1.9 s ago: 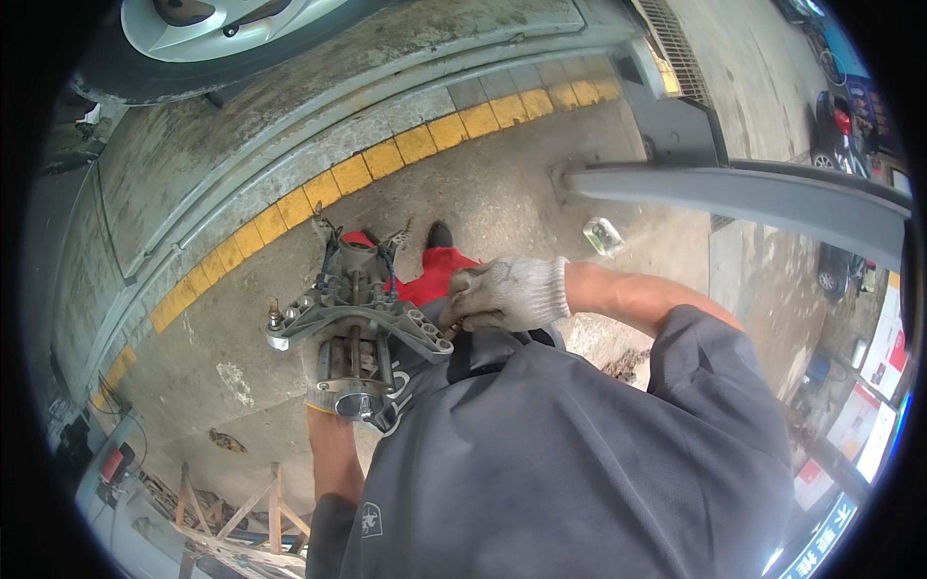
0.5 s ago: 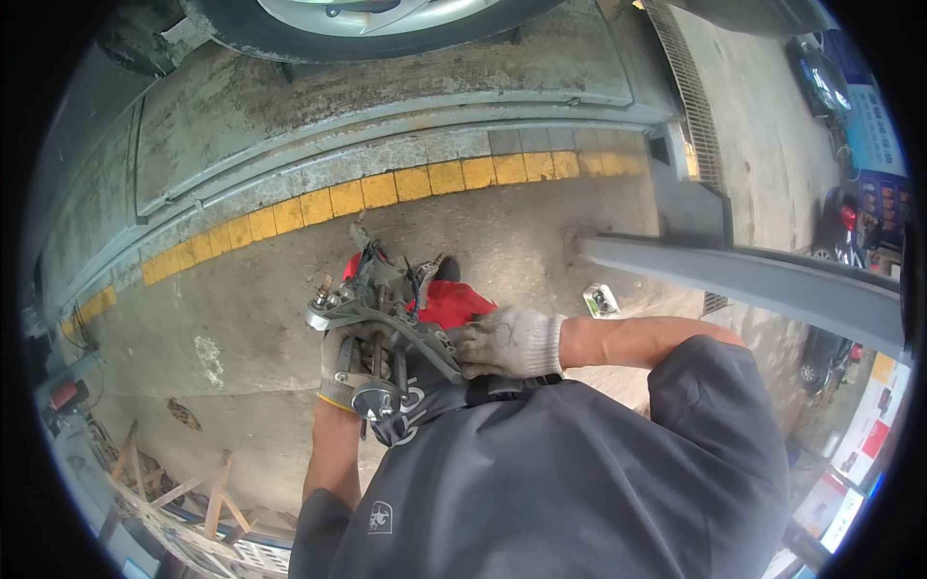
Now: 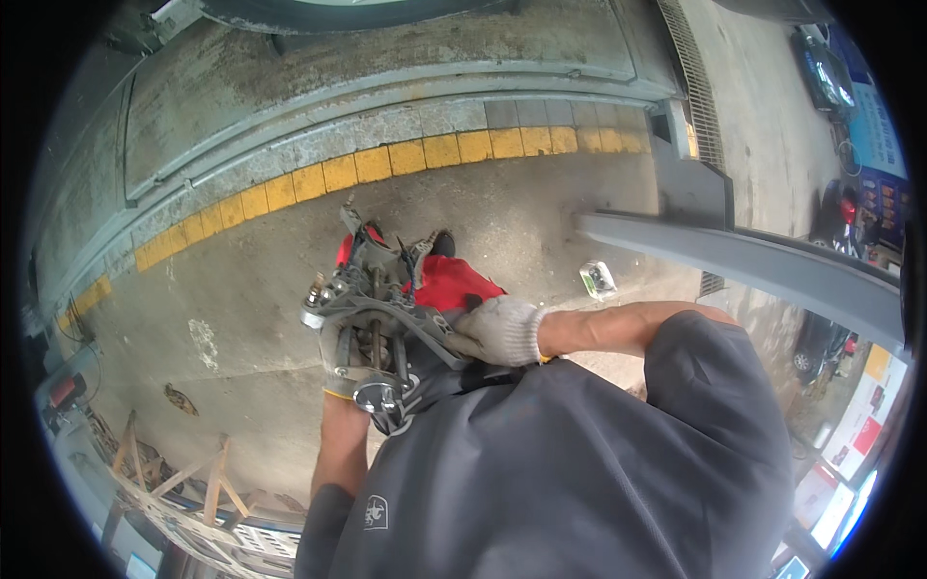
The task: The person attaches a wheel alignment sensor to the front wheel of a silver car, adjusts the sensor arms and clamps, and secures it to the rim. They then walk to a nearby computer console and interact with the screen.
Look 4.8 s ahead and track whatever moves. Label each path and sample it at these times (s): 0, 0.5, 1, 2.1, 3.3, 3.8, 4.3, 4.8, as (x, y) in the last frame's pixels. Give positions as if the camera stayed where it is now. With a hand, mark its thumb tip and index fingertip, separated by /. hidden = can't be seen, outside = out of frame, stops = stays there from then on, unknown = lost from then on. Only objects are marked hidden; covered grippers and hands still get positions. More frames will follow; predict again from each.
wheel alignment clamp with dotted black target: (377, 318) (379, 316) (382, 319) (372, 311) (342, 261) (361, 176) (358, 155) (328, 156)
small metal clamp pin: hidden hidden hidden hidden (482, 215) (490, 237) (487, 217) (448, 238)
left hand: (346, 302)/(363, 285) (356, 307)/(368, 290) (352, 300)/(369, 285) (341, 298)/(359, 288) (267, 230)/(287, 241) (314, 119)/(337, 135) (304, 133)/(326, 136) (321, 189)/(375, 195)
right hand: (453, 345)/(468, 345) (459, 326)/(499, 353) (468, 342)/(491, 345) (462, 330)/(486, 351) (430, 334)/(440, 282) (366, 268)/(389, 253) (347, 239)/(365, 236) (325, 222)/(327, 238)

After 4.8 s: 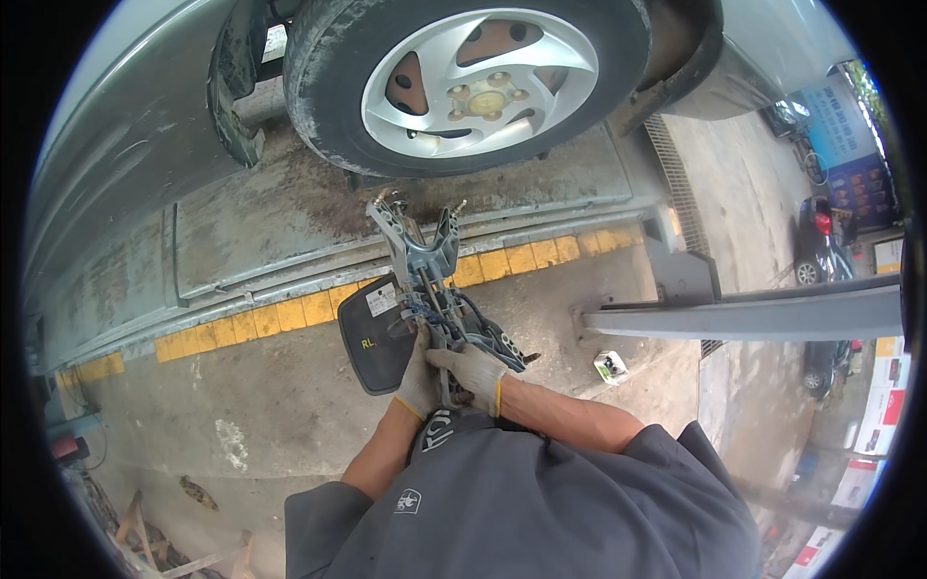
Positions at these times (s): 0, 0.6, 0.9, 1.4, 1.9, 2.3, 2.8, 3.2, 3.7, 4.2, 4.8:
wheel alignment clamp with dotted black target: (426, 297) (425, 307) (415, 311) (404, 315) (406, 312) (408, 309) (409, 308) (409, 308) (406, 311) (408, 306) (418, 304)
small metal clamp pin: hidden hidden hidden hidden hidden (476, 390) (474, 388) (477, 391) (481, 385) (485, 379) (505, 354)
right hand: (433, 351)/(434, 364) (456, 365)/(487, 397) (449, 390)/(489, 417) (465, 400)/(476, 390) (467, 407)/(487, 390) (467, 396)/(498, 402) (471, 403)/(491, 383) (473, 392)/(498, 395) (453, 386)/(491, 421) (485, 393)/(503, 376) (489, 362)/(480, 353)

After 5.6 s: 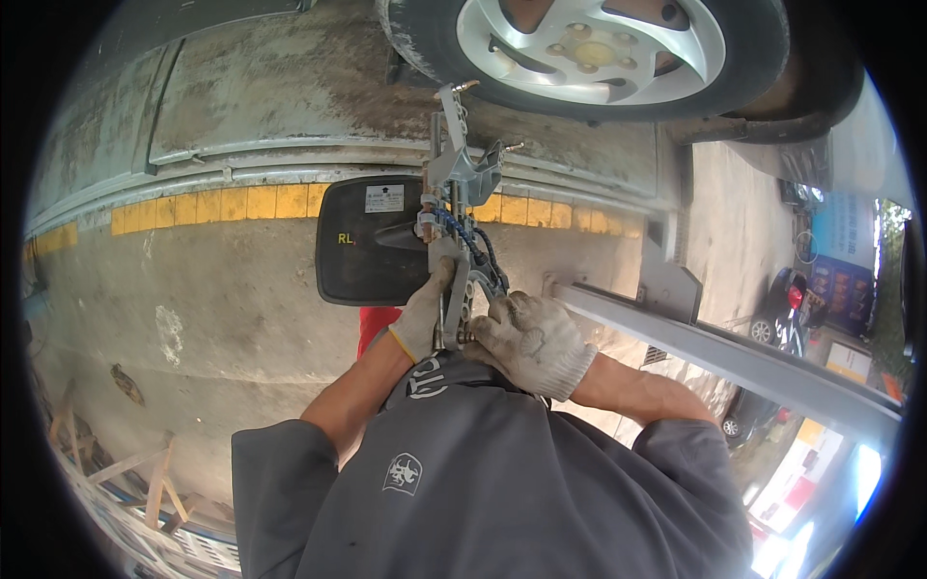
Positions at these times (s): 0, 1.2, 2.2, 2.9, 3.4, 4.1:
small metal clamp pin: (469, 333) hidden (496, 336) (499, 336) (501, 336) (450, 327)
left hand: (444, 254)/(482, 262) (462, 257)/(491, 273) (469, 256)/(499, 272) (475, 256)/(500, 272) (461, 254)/(484, 276) (438, 240)/(482, 277)
right hand: (471, 350)/(476, 320) (472, 355)/(485, 331) (497, 349)/(510, 327) (486, 324)/(504, 362) (516, 326)/(512, 314) (517, 311)/(515, 337)

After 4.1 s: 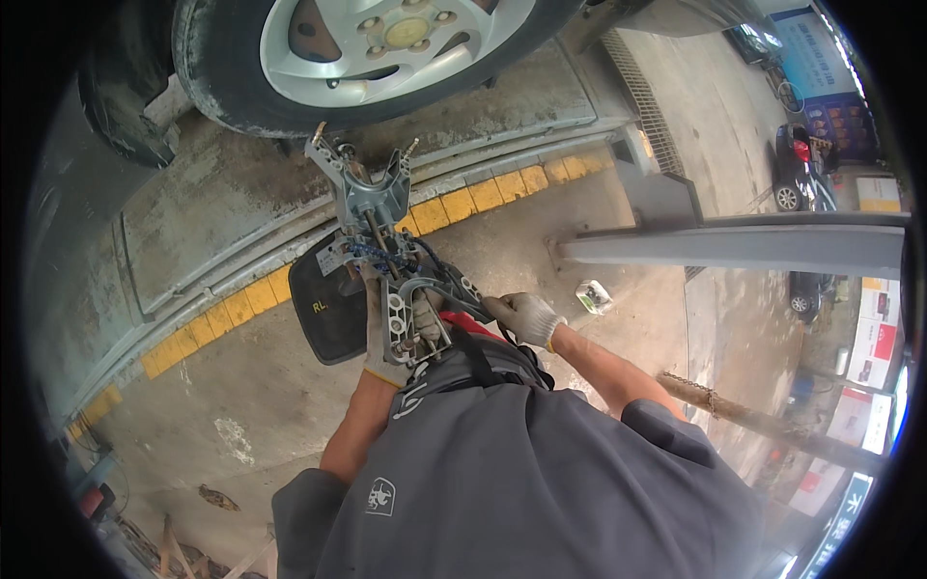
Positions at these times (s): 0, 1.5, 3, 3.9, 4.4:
small metal clamp pin: (413, 346) (418, 345) (431, 344) (433, 349) hidden
small metal clamp pin: (485, 301) (529, 288) (508, 295) (508, 297) hidden
left hand: (369, 274)/(422, 288) (367, 272)/(413, 296) (371, 272)/(425, 265) (373, 279)/(425, 280) (371, 283)/(418, 273)
right hand: (484, 301)/(500, 325) (515, 295)/(514, 286) (504, 278)/(526, 309) (509, 299)/(513, 290) (508, 291)/(522, 307)

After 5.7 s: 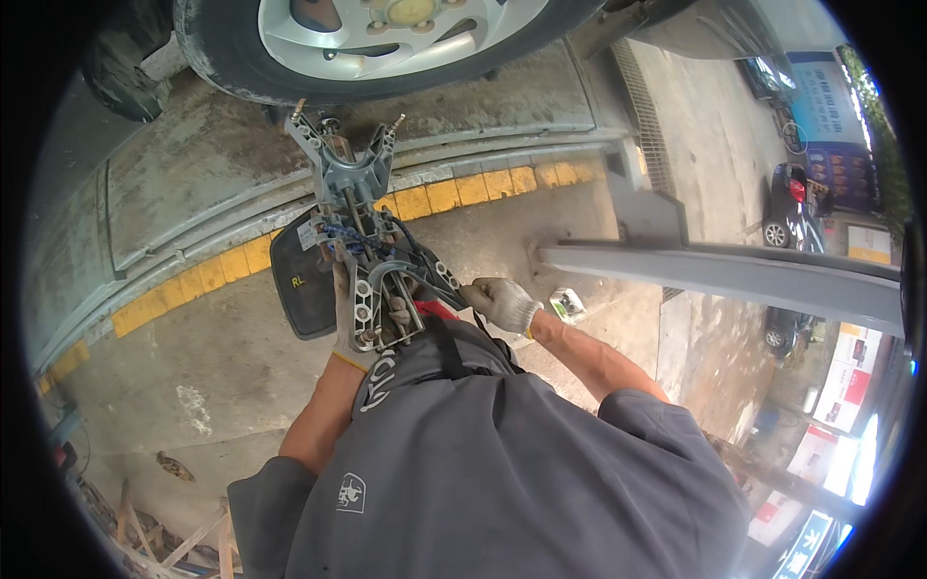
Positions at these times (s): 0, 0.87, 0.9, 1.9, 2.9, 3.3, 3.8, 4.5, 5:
wheel alignment clamp with dotted black target: (359, 246) (352, 232) (354, 231) (340, 271) (385, 369) (478, 217) (470, 140) (429, 101) (429, 92)
small metal clamp pin: hidden (474, 291) (477, 289) (482, 329) hidden hidden hidden hidden hidden
left hand: (331, 256)/(399, 253) (332, 250)/(388, 231) (331, 250)/(389, 233) (360, 333)/(384, 327) (444, 363)/(368, 356) (456, 250)/(421, 205) (455, 182)/(453, 145) (368, 140)/(358, 145) (378, 120)/(370, 131)
right hand: (462, 289)/(473, 305) (471, 276)/(484, 284) (476, 274)/(487, 281) (375, 252)/(383, 227) (255, 120)/(248, 171) (702, 24)/outside (662, 50)/outside outside outside

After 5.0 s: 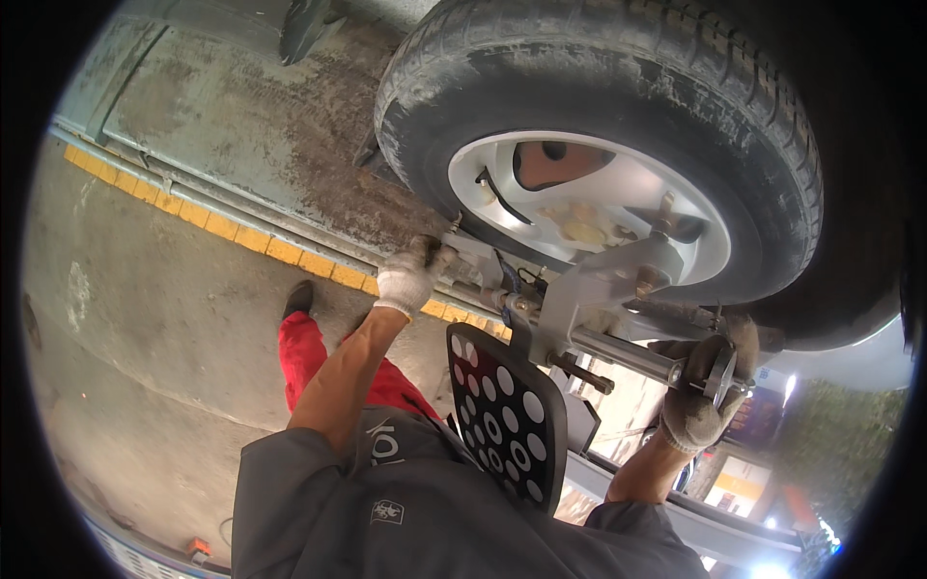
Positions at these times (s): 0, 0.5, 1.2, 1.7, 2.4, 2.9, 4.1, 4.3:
wheel alignment clamp with dotted black target: (543, 321) (545, 322) (550, 322) (553, 323) (551, 323) (553, 319) (563, 322) (562, 323)
left hand: (450, 251)/(429, 244) (455, 252)/(441, 250) (446, 241)/(454, 256) (445, 242)/(456, 260) (447, 247)/(433, 246) (444, 238)/(454, 255) (443, 247)/(436, 254) (442, 246)/(431, 249)
right hand: (694, 395)/(734, 304) (727, 404)/(746, 308) (704, 435)/(761, 314) (720, 427)/(756, 313) (714, 411)/(746, 316) (746, 388)/(753, 311) (727, 388)/(738, 295) (718, 389)/(738, 293)

